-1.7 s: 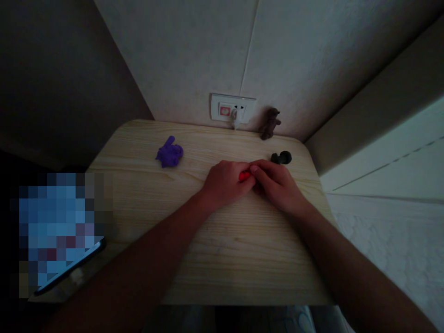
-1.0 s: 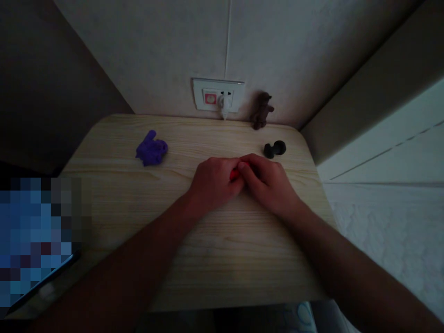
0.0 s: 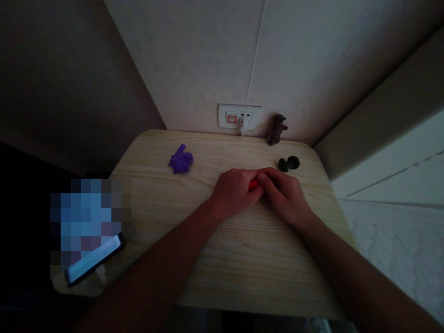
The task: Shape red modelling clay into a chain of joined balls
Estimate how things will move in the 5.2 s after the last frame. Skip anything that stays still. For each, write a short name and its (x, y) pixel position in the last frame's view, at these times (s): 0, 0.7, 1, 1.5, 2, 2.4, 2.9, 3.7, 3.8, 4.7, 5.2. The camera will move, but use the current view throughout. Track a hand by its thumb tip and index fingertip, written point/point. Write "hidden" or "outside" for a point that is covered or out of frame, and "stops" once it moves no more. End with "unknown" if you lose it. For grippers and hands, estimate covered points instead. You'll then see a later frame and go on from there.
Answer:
red modelling clay: (254, 183) (255, 181) (255, 179) (256, 174) (257, 173) (257, 172) (258, 171) stops
left hand: (262, 182)/(260, 183) (263, 180)/(261, 182) (265, 177)/(261, 180) (265, 172)/(260, 175) (266, 172)/(260, 175) (264, 173)/(258, 175) (266, 172)/(258, 173) (263, 171)/(257, 176) (264, 172)/(257, 176) (263, 172)/(256, 184) (264, 171)/(258, 183)
right hand: (258, 174)/(250, 178) (262, 171)/(253, 172) (265, 169)/(258, 172) (267, 164)/(265, 171) (265, 169)/(265, 169) (264, 169)/(264, 172) (265, 169)/(262, 170) (263, 170)/(265, 174) stops

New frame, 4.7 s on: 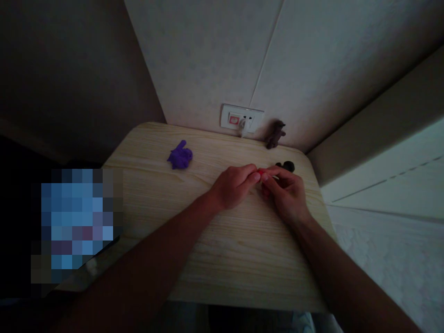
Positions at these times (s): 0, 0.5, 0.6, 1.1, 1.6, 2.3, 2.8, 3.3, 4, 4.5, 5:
left hand: (261, 175)/(253, 185) (262, 173)/(255, 184) (262, 173)/(254, 185) (262, 173)/(256, 184) (261, 174)/(256, 184) (263, 175)/(258, 185) (262, 174)/(255, 185) (256, 163)/(256, 174) (259, 159)/(258, 165) (262, 159)/(260, 165) (267, 167)/(264, 179)
right hand: (260, 174)/(259, 177) (261, 174)/(260, 175) (259, 175)/(259, 176) (262, 174)/(261, 170) (260, 176)/(260, 174) (266, 173)/(264, 171) (262, 173)/(262, 177) (267, 171)/(263, 165) (243, 187)/(253, 169) (244, 186)/(256, 168) (276, 168)/(270, 157)

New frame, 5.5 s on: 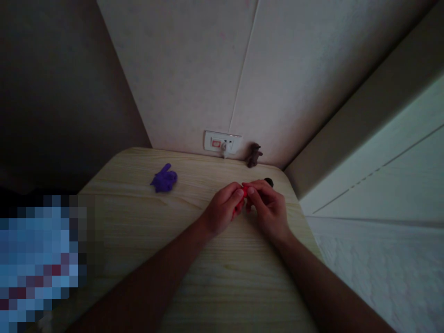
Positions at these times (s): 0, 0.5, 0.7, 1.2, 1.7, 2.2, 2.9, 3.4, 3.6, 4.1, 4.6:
left hand: (248, 188)/(244, 199) (246, 188)/(245, 195) (243, 188)/(241, 182) (241, 196)/(240, 179) (249, 207)/(246, 180) (252, 208)/(246, 181) (254, 207)/(250, 187) (252, 204)/(252, 188) (250, 202)/(252, 189) (250, 201)/(252, 188) (252, 195)/(250, 189)
right hand: (248, 189)/(242, 190) (243, 192)/(241, 185) (243, 192)/(242, 183) (241, 192)/(241, 185) (241, 194)/(241, 187) (241, 195)/(240, 186) (241, 195)/(241, 186) (242, 197)/(242, 188) (241, 197)/(241, 189) (241, 195)/(240, 188) (248, 194)/(246, 176)

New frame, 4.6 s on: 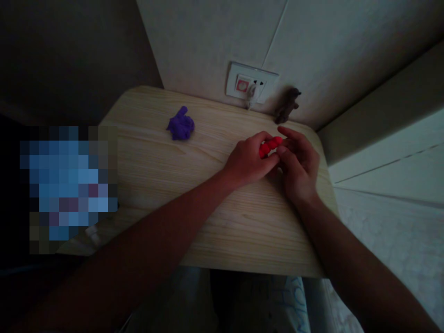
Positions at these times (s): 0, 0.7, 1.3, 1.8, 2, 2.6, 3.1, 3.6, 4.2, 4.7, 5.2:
left hand: (279, 152)/(277, 146) (277, 149)/(273, 151) (275, 149)/(268, 155) (275, 149)/(266, 157) stops
right hand: (278, 148)/(278, 128) (276, 144)/(275, 138) (273, 144)/(270, 143) stops

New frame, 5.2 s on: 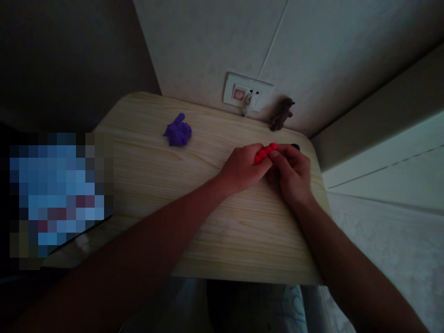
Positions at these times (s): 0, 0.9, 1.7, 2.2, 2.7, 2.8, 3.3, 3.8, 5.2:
right hand: (270, 148)/(268, 151) (269, 148)/(268, 150) (269, 149)/(268, 150) (270, 149)/(268, 151) (269, 149)/(268, 152) (270, 149)/(268, 151) (269, 149)/(267, 151) (269, 149)/(267, 152) (277, 147)/(274, 139)

